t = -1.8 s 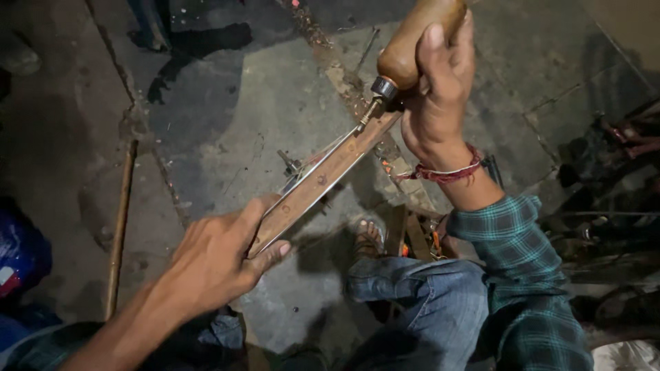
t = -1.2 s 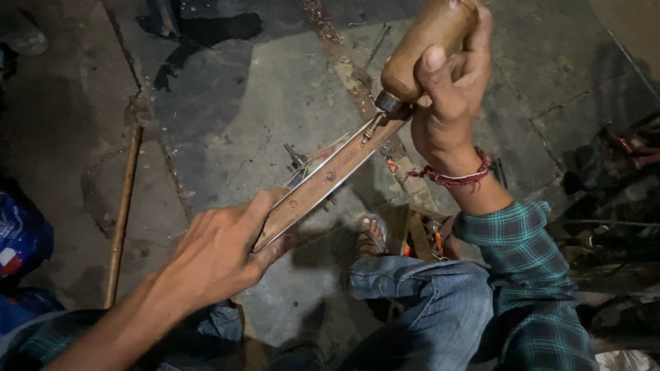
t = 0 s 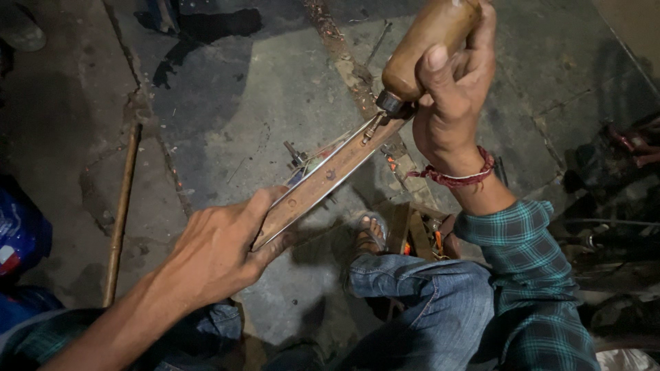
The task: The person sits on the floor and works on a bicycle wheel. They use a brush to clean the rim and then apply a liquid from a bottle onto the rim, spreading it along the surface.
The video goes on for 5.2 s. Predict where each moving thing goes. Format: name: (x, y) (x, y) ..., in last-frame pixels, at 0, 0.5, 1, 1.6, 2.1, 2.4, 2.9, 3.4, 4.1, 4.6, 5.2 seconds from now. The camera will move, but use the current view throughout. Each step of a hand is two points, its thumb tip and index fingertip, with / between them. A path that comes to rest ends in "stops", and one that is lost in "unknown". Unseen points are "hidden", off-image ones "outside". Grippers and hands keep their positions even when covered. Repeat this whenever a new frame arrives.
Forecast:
bicycle wheel with rusty rim: (327, 176) (327, 175) (327, 176) (327, 176) (329, 176) (329, 187) (328, 187) (330, 184) (331, 183) (346, 166) (340, 165)
brown oil bottle with nozzle: (426, 49) (425, 49) (427, 47) (436, 43) (437, 44) (426, 60) (422, 60) (437, 49) (441, 46) (467, 23) (445, 34)
left hand: (287, 242)/(288, 190) (290, 243)/(287, 189) (288, 244)/(287, 191) (288, 245)/(288, 192) (280, 239)/(286, 188) (306, 236)/(298, 179) (310, 233)/(302, 178) (312, 232)/(305, 177) (311, 231)/(303, 173) (287, 226)/(293, 192) (281, 230)/(286, 179)
right hand: (437, 59)/(457, 2) (437, 57)/outside (440, 59)/outside (456, 43)/outside (454, 46)/outside (437, 71)/(461, 13) (427, 83)/(455, 14) (453, 65)/(470, 6) (459, 64)/(475, 6) (493, 34)/outside (450, 42)/outside

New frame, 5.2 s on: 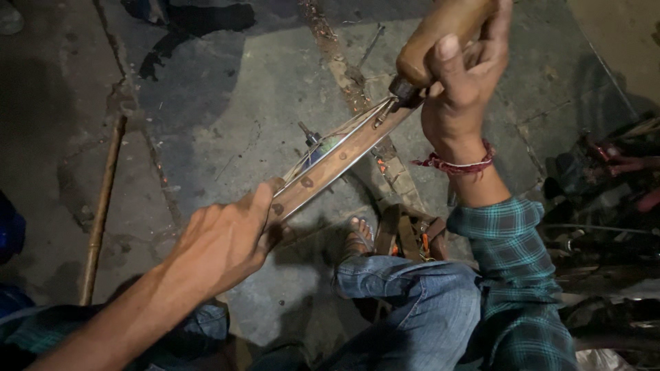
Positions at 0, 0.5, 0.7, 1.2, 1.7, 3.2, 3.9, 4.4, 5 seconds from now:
bicycle wheel with rusty rim: (332, 165) (331, 165) (331, 164) (329, 171) (327, 176) (322, 180) (323, 183) stops
brown oil bottle with nozzle: (441, 37) (439, 39) (452, 34) (430, 56) (416, 64) (438, 44) (436, 49) (458, 39) (448, 44)
left hand: (270, 229)/(277, 178) (265, 233)/(275, 180) (271, 231)/(276, 177) (274, 230)/(277, 176) (278, 230)/(278, 184) (261, 236)/(277, 191) (282, 243)/(283, 191) (293, 238)/(287, 202) (291, 239)/(284, 197)
right hand: (447, 45)/outside (445, 49)/outside (466, 40)/outside (433, 69)/(468, 6) (408, 83)/(450, 13) (464, 42)/(463, 5) (452, 59)/(464, 9) (485, 45)/(483, 5) (469, 46)/(477, 6)

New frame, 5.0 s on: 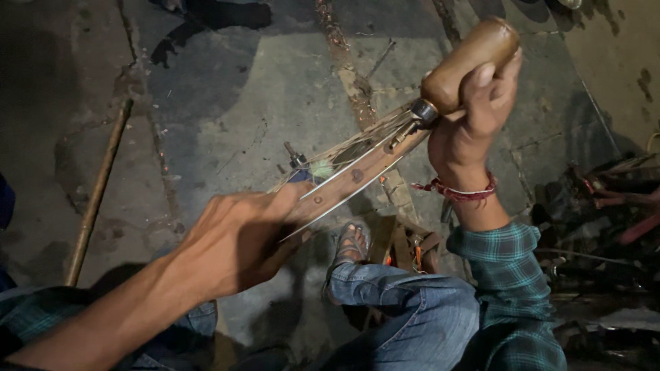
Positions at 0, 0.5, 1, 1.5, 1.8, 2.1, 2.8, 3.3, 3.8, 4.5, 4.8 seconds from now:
brown oil bottle with nozzle: (466, 68) (462, 70) (462, 68) (460, 67) (457, 68) (456, 67) (456, 68) (437, 84) (436, 84) (437, 84) (451, 73)
left hand: (299, 239)/(297, 197) (296, 239)/(302, 191) (295, 240)/(302, 189) (293, 242)/(305, 189) (293, 240)/(300, 191) (295, 239)/(303, 188) (297, 235)/(306, 181) (293, 240)/(299, 186) (292, 241)/(298, 187) (292, 239)/(298, 186) (295, 238)/(301, 180)
right hand: (487, 73)/(495, 37) (483, 77)/(489, 38) (479, 73)/(495, 30) (481, 75)/(494, 32) (475, 75)/(486, 33) (477, 75)/(479, 37) (478, 74)/(482, 39) (447, 103)/(474, 40) (443, 102)/(472, 40) (445, 105)/(473, 42) (474, 84)/(481, 42)

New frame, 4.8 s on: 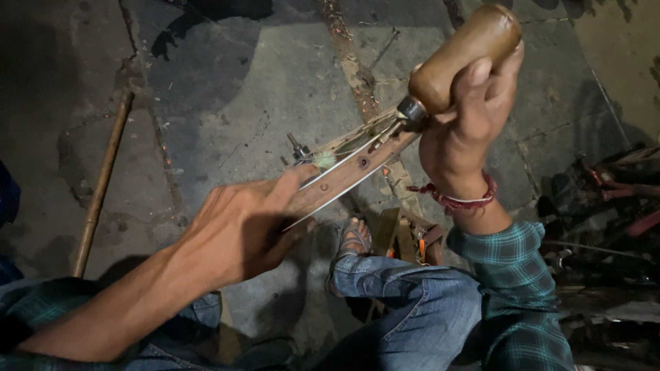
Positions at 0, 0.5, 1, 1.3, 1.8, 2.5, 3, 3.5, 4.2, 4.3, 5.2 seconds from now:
bicycle wheel with rusty rim: (338, 179) (357, 167) (351, 168) (349, 166) (347, 168) (347, 167) (348, 178) stops
brown oil bottle with nozzle: (460, 62) (500, 45) (483, 47) (473, 52) (472, 53) (486, 48) (478, 59) (470, 62) (465, 66) stops
left hand: (300, 229)/(306, 170) (287, 219)/(289, 188) (294, 224)/(299, 178) (287, 224)/(294, 178) (286, 228)/(292, 176) (288, 226)/(292, 175) (283, 218)/(284, 201) (303, 237)/(308, 208) (311, 234)/(291, 208) stops
right hand: (483, 73)/(490, 30) (533, 51)/(530, 23) (506, 50)/(519, 8) (489, 60)/(509, 12) (491, 59)/(509, 12) (522, 47)/(522, 10) (511, 57)/(504, 29) (493, 70)/(499, 25) (485, 80)/(492, 33) stops

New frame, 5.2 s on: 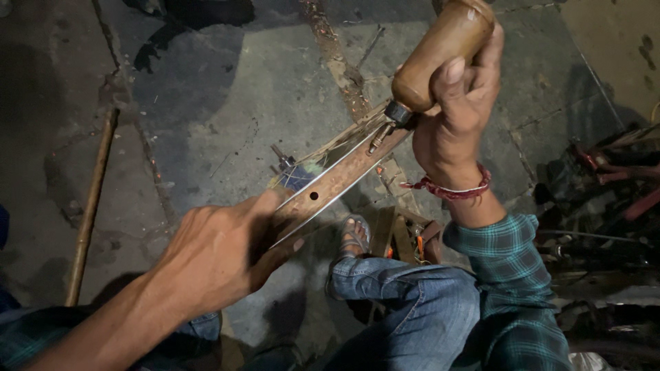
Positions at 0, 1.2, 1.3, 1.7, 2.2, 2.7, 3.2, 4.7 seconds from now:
brown oil bottle with nozzle: (439, 58) (449, 52) (450, 50) (432, 65) (430, 69) (436, 66) (429, 69) (449, 60)
left hand: (295, 243)/(279, 215) (293, 241)/(278, 210) (294, 241)/(277, 210) (297, 241)/(280, 205) (301, 237)/(291, 197) (300, 239)/(295, 191) (300, 238)/(291, 192) (287, 235)/(282, 204)
right hand: (462, 70)/(466, 21) (479, 56)/(473, 16) (480, 51)/(474, 13) (446, 82)/(464, 28) (444, 92)/(468, 25) (455, 85)/(467, 29) (443, 89)/(464, 28) (456, 72)/(487, 17)

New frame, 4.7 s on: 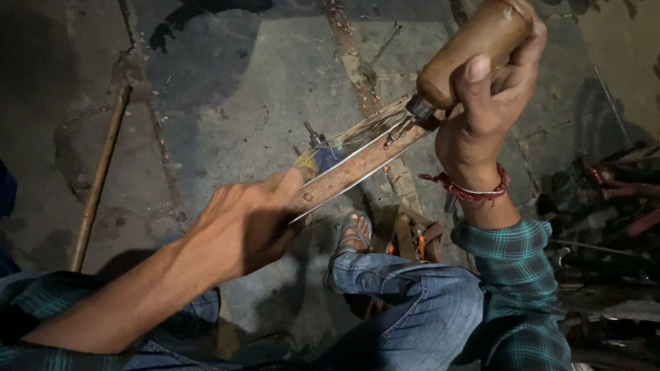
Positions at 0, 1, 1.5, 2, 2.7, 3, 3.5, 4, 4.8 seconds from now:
brown oil bottle with nozzle: (471, 56) (463, 58) (465, 57) (465, 62) (448, 60) (448, 59) (456, 58) (446, 62) (452, 57)
left hand: (294, 222)/(291, 190) (285, 220)/(296, 184) (287, 220)/(293, 186) (288, 214)/(303, 171) (297, 210)/(302, 175) (300, 212)/(305, 169) (302, 215)/(300, 175) stops
right hand: (479, 67)/(514, 16) (469, 70)/(498, 16) (475, 73)/(504, 17) (470, 72)/(514, 16) (450, 83)/(486, 19) (446, 81)/(491, 17) (465, 74)/(495, 14) (442, 80)/(488, 11) (456, 80)/(493, 13)

